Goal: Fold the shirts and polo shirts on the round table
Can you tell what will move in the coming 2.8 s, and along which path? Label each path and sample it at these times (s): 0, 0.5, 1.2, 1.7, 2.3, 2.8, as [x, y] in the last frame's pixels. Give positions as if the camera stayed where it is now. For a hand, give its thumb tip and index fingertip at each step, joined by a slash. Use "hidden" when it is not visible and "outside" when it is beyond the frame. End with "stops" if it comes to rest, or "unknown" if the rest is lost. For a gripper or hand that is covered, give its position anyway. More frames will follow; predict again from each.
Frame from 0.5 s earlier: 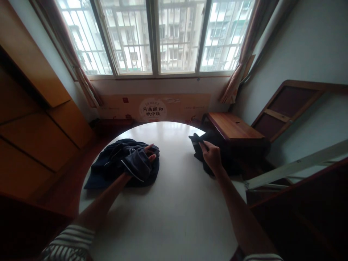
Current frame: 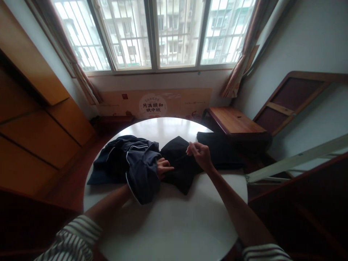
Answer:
black polo shirt with chest logo: [222, 149] [223, 150] [199, 152] [160, 133] [157, 146] [171, 148]
navy shirt with white piping: [144, 171] [135, 161] [130, 181] hidden hidden hidden
black shirt: [179, 164] [138, 123] [132, 180] stops
left hand: [169, 173]/[175, 170] [114, 112]/[119, 107] [174, 157]/[178, 148] [129, 113]/[135, 119] [145, 116]/[150, 124] [160, 141]/[165, 136]
right hand: [189, 143]/[188, 151] [201, 140]/[203, 138] [186, 153]/[185, 156] [205, 136]/[200, 140] [169, 175]/[166, 158] [177, 155]/[181, 156]

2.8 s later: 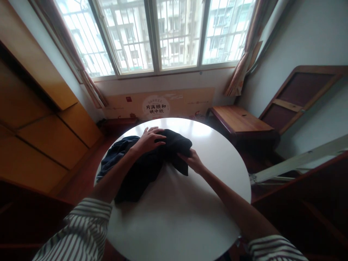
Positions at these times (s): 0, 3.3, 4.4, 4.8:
black polo shirt with chest logo: [173, 147] [174, 159] [129, 146] [128, 141]
navy shirt with white piping: hidden [145, 186] [105, 160] [104, 156]
black shirt: [139, 176] [165, 197] hidden hidden
left hand: [162, 141]/[167, 136] [166, 159]/[175, 148] [128, 160]/[126, 154] [127, 153]/[125, 148]
right hand: [178, 154]/[182, 155] [183, 166]/[177, 158] [134, 133]/[135, 131] [139, 136]/[138, 130]

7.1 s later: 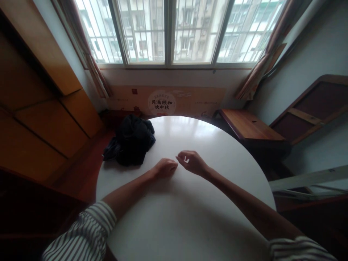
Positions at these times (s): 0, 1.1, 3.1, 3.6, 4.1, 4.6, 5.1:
black polo shirt with chest logo: [135, 136] [196, 167] [196, 212] [192, 205] [194, 173] [187, 190] [187, 183]
left hand: [172, 168]/[171, 172] [172, 158]/[172, 157] [166, 167]/[165, 168] [179, 146]/[177, 145] [166, 202]/[167, 205] [173, 160]/[171, 154] [151, 131]/[150, 133]
right hand: [177, 158]/[178, 162] [209, 167]/[214, 170] [252, 183]/[258, 188] [244, 185]/[240, 180] [248, 177]/[239, 172] [243, 185]/[226, 171] [249, 188]/[239, 177]

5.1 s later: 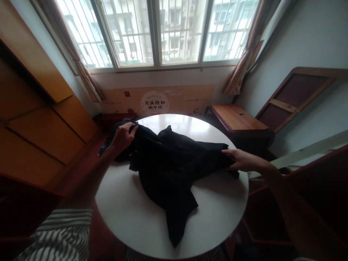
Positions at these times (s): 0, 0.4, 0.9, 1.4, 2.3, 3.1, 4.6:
black polo shirt with chest logo: [173, 168] [172, 172] [177, 173] [176, 172] [187, 141] [176, 155] [174, 176]
left hand: [139, 127]/[139, 129] [159, 138]/[160, 138] [155, 166]/[149, 154] [146, 160]/[144, 160] [171, 164]/[178, 162] [150, 156]/[150, 158] [152, 119]/[150, 119]
right hand: [226, 168]/[219, 160] [183, 150]/[182, 136] [191, 142]/[183, 137] [216, 160]/[207, 156] [210, 168]/[207, 165] [216, 182]/[203, 175] [184, 144]/[183, 139]

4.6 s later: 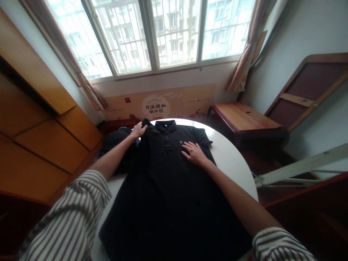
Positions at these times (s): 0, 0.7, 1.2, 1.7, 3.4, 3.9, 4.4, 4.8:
black polo shirt with chest logo: [173, 188] [172, 189] [175, 187] [175, 183] hidden [171, 193] [171, 180] [172, 180]
left hand: [147, 127]/[146, 127] [126, 122]/[124, 121] [161, 133]/[156, 131] [167, 135]/[167, 129] unknown

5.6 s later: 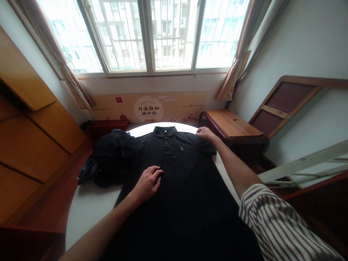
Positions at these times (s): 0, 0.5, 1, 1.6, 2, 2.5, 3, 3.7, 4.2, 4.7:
black polo shirt with chest logo: [174, 190] [173, 187] [172, 189] [173, 190] [172, 192] [172, 192] [171, 197] [169, 198] [169, 194] [170, 194]
left hand: [160, 178]/[164, 172] [159, 179]/[164, 172] [159, 179]/[164, 172] [159, 179]/[164, 172] [159, 179]/[164, 172] [159, 179]/[164, 173] [131, 141]/[120, 143] [152, 152]/[152, 147] [147, 141]/[144, 141] [143, 138]/[139, 134]
right hand: [197, 135]/[197, 134] [186, 134]/[189, 134] [187, 132]/[191, 130] [199, 134]/[198, 131] [178, 137]/[180, 133] [169, 176]/[167, 163] [176, 194]/[171, 177] unknown

